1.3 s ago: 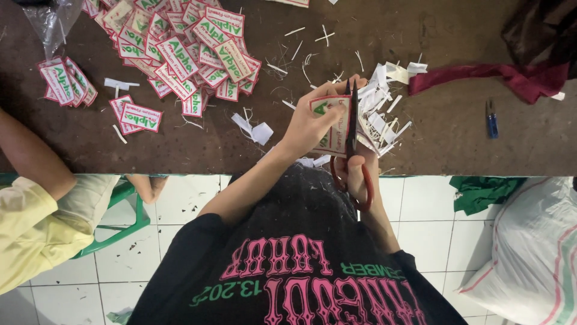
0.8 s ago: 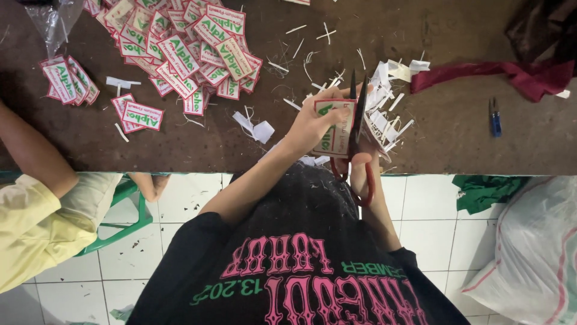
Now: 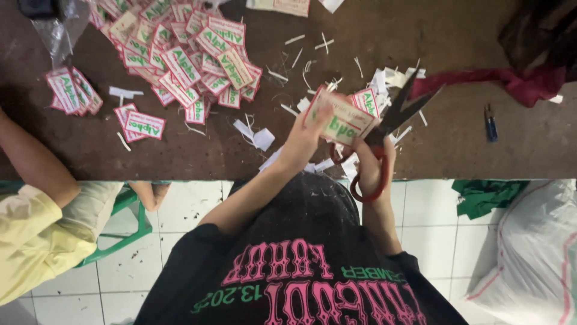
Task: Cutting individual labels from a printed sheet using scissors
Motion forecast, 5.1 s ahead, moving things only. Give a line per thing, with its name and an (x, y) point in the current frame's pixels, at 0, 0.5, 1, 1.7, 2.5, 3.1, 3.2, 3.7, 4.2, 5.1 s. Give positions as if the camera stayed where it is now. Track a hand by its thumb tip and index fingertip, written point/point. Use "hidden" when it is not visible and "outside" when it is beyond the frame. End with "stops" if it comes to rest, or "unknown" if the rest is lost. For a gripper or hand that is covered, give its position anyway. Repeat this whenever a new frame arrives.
red-handled scissors: (377, 137) (375, 151) (358, 157) (356, 155) (356, 156) (353, 157) (354, 157) (356, 157) (362, 155) (362, 153)
large red-bordered Alpha label: (340, 118) (315, 105) (305, 98) (319, 107) (319, 110) (318, 112) (318, 113) (322, 120) (328, 128) (331, 128)
left hand: (334, 106)/(345, 107) (329, 115)/(333, 97) (333, 112)/(339, 104) (347, 113)/(350, 120) (345, 123)/(347, 123) (348, 128)/(350, 124) (349, 128)/(350, 124) (353, 135)/(355, 127) (355, 144)/(358, 134) (355, 146)/(360, 132)
right hand: (354, 141)/(352, 144) (379, 165)/(343, 144) (357, 173)/(338, 148) (361, 169)/(334, 152) (364, 172)/(335, 156) (368, 182)/(329, 157) (364, 181)/(329, 156) (366, 175)/(335, 165) (369, 174)/(341, 169) (373, 177)/(339, 157)

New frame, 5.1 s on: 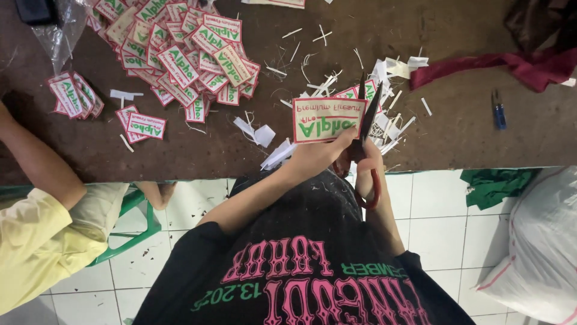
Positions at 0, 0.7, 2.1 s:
large red-bordered Alpha label: (328, 120) (329, 119) (319, 105)
left hand: (354, 138)/(358, 122) (361, 146)/(367, 122) (325, 108)/(333, 109)
right hand: (371, 169)/(338, 149) (382, 156)/(347, 162) (350, 159)/(328, 159)

